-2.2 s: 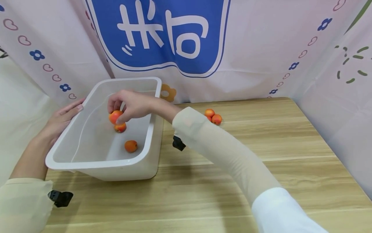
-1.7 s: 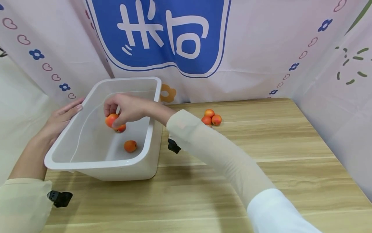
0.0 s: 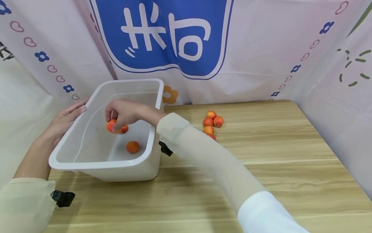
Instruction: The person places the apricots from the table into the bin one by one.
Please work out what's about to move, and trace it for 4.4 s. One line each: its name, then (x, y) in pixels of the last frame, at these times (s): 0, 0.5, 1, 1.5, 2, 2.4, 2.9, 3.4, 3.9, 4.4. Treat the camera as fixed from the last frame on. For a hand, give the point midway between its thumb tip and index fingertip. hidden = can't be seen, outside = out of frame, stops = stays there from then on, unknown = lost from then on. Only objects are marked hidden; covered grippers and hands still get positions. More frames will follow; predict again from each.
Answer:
orange-red apricot: (113, 126) (120, 123) (136, 119) stops
right hand: (106, 127) (113, 123) (112, 120) (123, 114) (151, 102) (179, 106) (197, 124) (203, 133) (203, 137) (203, 140)

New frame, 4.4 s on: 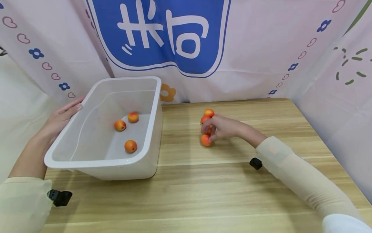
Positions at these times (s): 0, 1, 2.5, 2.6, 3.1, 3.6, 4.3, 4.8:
orange-red apricot: (206, 140) (205, 142) (207, 133) (207, 132) (204, 126) (201, 120) (196, 115) (192, 112)
right hand: (200, 139) (200, 143) (199, 136) (199, 135) (197, 128) (194, 121) (189, 117) (186, 113)

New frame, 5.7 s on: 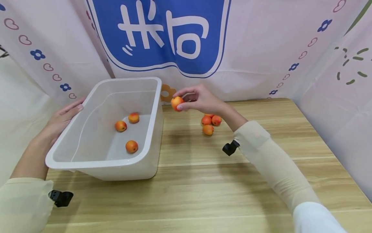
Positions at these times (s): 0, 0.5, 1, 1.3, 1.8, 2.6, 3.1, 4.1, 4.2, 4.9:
orange-red apricot: (178, 104) (165, 97) (152, 98) (140, 101) (123, 108) (110, 118) (111, 119) (112, 121) (114, 121) (121, 122)
right hand: (171, 103) (158, 96) (146, 98) (134, 101) (115, 109) (102, 120) (105, 121) (106, 124) (108, 124) (117, 124)

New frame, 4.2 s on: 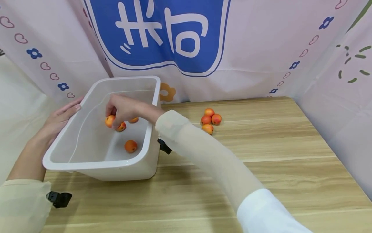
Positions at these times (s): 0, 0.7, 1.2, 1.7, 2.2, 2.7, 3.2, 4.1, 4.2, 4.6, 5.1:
orange-red apricot: (112, 121) (119, 122) (122, 122) (115, 142) stops
right hand: (106, 124) (116, 124) (117, 124) (117, 121) (110, 117) (129, 107) (161, 100) (200, 123) (201, 124) (201, 128) (201, 132)

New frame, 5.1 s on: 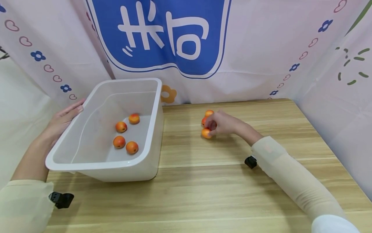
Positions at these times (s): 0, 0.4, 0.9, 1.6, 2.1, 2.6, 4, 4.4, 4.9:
orange-red apricot: (206, 133) (205, 135) (205, 130) (203, 123) (202, 118) (199, 116) (180, 102) (170, 100) (157, 98)
right hand: (202, 133) (201, 135) (199, 131) (197, 124) (195, 120) (191, 117) (171, 104) (161, 101) (149, 98)

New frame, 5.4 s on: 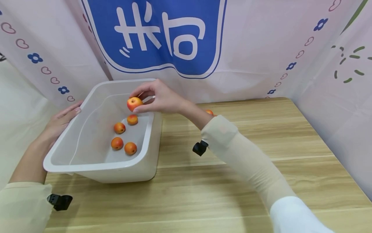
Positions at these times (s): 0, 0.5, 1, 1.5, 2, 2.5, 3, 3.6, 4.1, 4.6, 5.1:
orange-red apricot: (135, 104) (117, 114) (109, 117) (108, 118) (107, 115) (111, 116) (117, 116) (122, 117) (122, 132) stops
right hand: (128, 104) (108, 114) (101, 119) (100, 119) (100, 118) (104, 117) (110, 118) (114, 117) (112, 116) (113, 114) (136, 110)

